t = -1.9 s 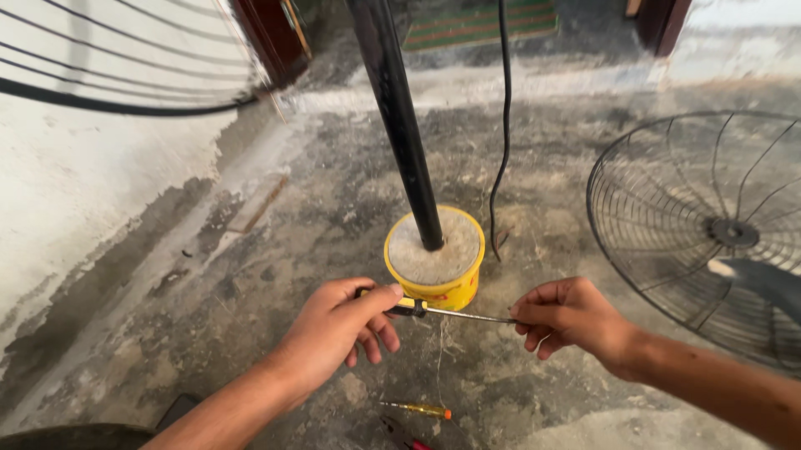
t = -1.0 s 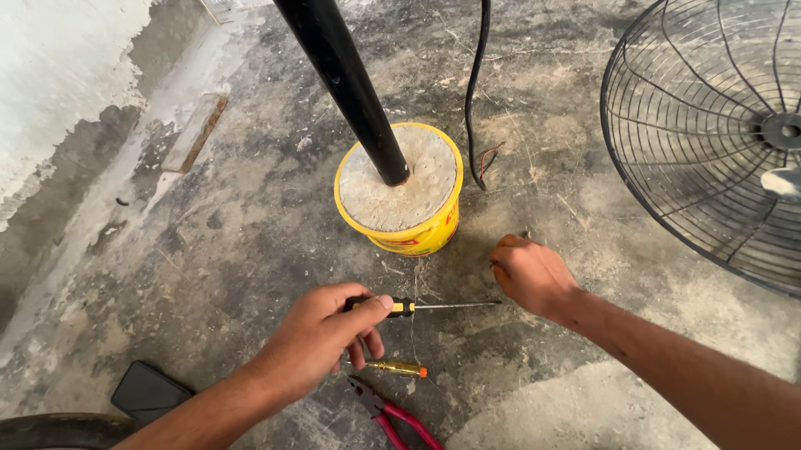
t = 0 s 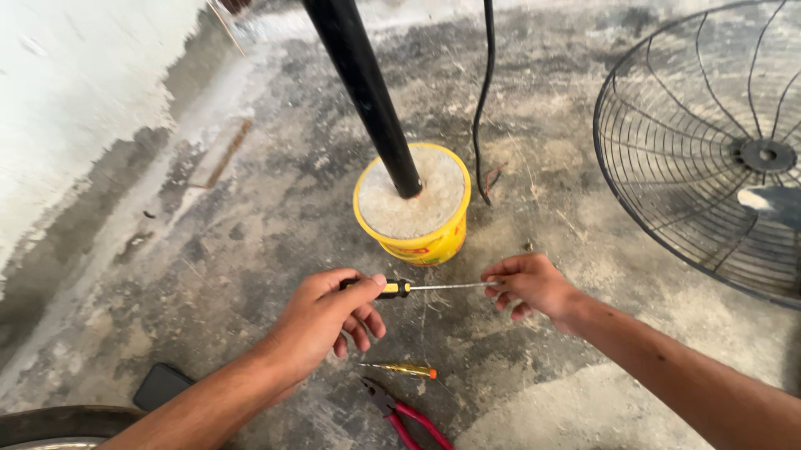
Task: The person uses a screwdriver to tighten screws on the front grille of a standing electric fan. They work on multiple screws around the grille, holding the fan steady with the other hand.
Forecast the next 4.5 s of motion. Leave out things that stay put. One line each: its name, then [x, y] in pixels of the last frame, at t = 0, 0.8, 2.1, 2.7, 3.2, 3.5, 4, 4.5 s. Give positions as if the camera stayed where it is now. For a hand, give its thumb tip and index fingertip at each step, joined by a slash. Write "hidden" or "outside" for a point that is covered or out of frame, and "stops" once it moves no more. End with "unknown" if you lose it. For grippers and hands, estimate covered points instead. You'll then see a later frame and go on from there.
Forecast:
black and yellow screwdriver: [407, 289] [403, 158] hidden hidden hidden hidden hidden hidden
left hand: [377, 280]/[379, 304] [375, 234]/[414, 252] unknown
right hand: [492, 283]/[485, 283] [443, 81]/[403, 117] unknown

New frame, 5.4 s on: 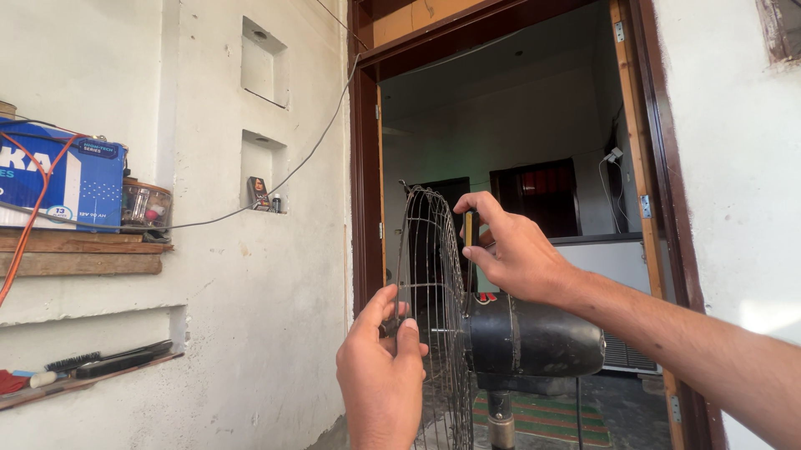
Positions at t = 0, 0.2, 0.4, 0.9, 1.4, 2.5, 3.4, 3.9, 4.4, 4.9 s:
black and yellow screwdriver: [468, 247] [470, 248] [465, 250] [463, 249] [452, 248] [451, 252] [453, 250] [459, 245] [463, 250] [474, 256]
right hand: [467, 251]/[460, 208] [467, 250]/[462, 209] [463, 254]/[455, 213] [460, 257]/[449, 214] [456, 260]/[440, 218] [435, 251]/[439, 220] [440, 235]/[439, 212] [461, 222]/[448, 205] [456, 228]/[449, 204] [469, 237]/[466, 220]

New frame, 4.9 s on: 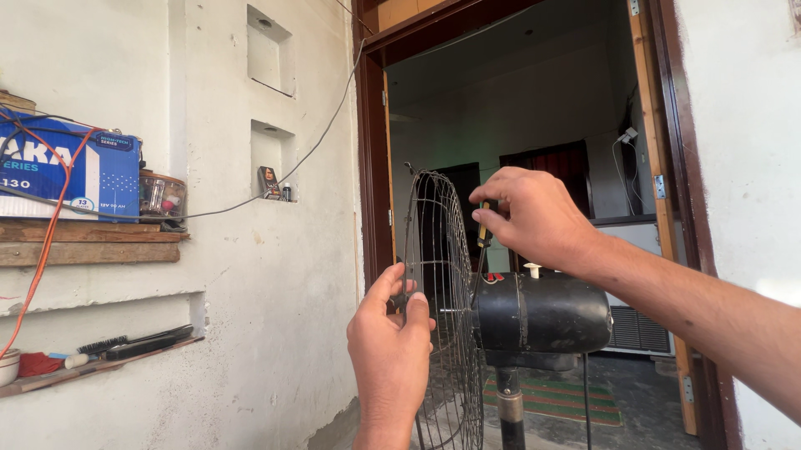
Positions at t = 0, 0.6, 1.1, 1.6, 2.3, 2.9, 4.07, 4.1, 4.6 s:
black and yellow screwdriver: [483, 235] [488, 231] [499, 222] [495, 227] [492, 231] [493, 232] [492, 234] [492, 234] [481, 235]
right hand: [478, 216]/[474, 199] [494, 219]/[485, 193] [496, 210]/[498, 182] [493, 219]/[491, 197] [482, 221]/[488, 204] [482, 219]/[488, 202] [481, 221]/[492, 206] [480, 222]/[492, 208] [477, 233]/[465, 203]

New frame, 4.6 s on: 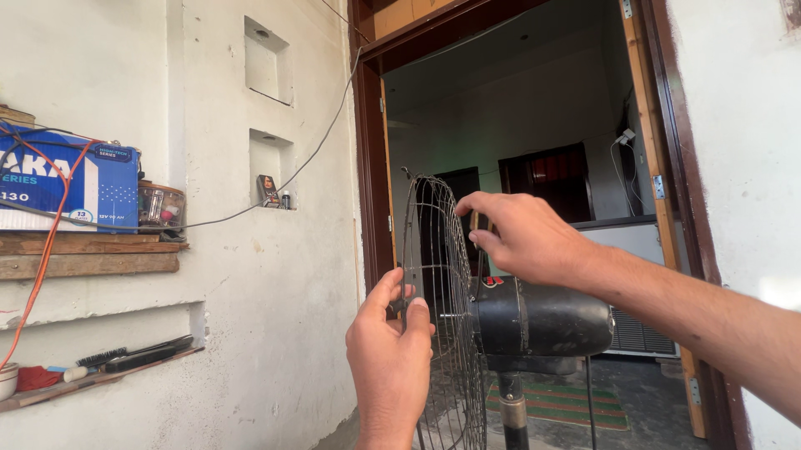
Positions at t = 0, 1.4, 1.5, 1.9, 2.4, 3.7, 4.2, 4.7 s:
black and yellow screwdriver: [478, 240] [527, 231] [526, 227] [517, 229] [506, 236] [481, 239] [472, 238] [479, 242]
left hand: [423, 298]/[395, 267] [421, 302]/[391, 271] [421, 302]/[391, 271] [422, 301]/[392, 270] [426, 308]/[405, 267] [459, 355]/[463, 318] [465, 341]/[464, 314] [468, 332]/[461, 307]
right hand: [473, 237]/[462, 208] [530, 215]/[532, 214] [534, 214]/[536, 210] [520, 216]/[521, 207] [499, 223]/[508, 215] [476, 239]/[474, 220] [463, 240]/[454, 208] [479, 248]/[466, 224]

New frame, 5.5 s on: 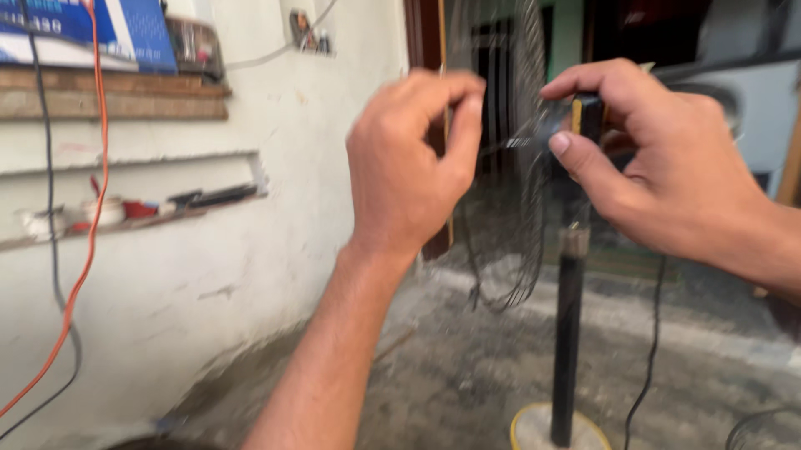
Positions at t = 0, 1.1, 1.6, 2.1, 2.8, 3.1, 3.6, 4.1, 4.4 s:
black and yellow screwdriver: [583, 131] outside outside stops
left hand: [477, 108]/[478, 93] outside outside outside outside outside outside stops
right hand: [561, 143]/[561, 92] [426, 441]/[415, 415] outside/[396, 434] stops

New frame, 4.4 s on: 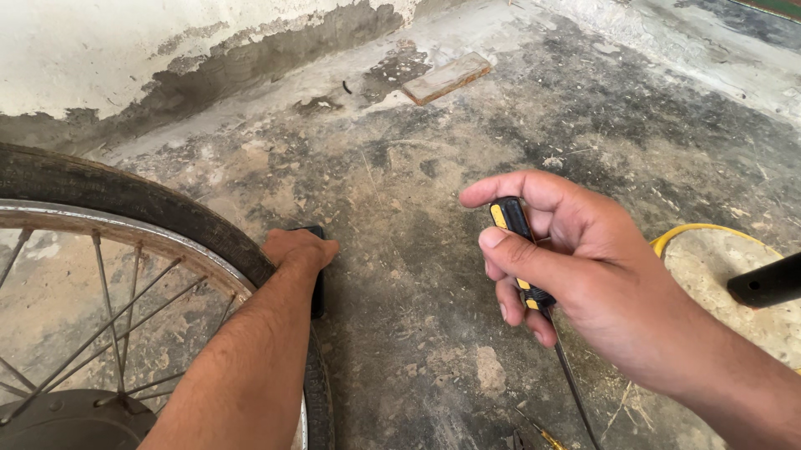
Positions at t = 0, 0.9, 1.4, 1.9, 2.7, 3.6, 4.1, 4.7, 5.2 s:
black and yellow screwdriver: [538, 300] [543, 299] [570, 304] [700, 319] hidden hidden hidden hidden hidden
black smartphone: [317, 276] [317, 279] [316, 283] [292, 344] hidden hidden hidden hidden hidden
left hand: [331, 242]/[299, 248] [331, 245]/[295, 253] [323, 249]/[299, 250] [434, 190]/[418, 171] unknown
right hand: [490, 239]/[470, 204] [496, 240]/[474, 207] [516, 240]/[492, 199] [642, 231]/[590, 173] unknown

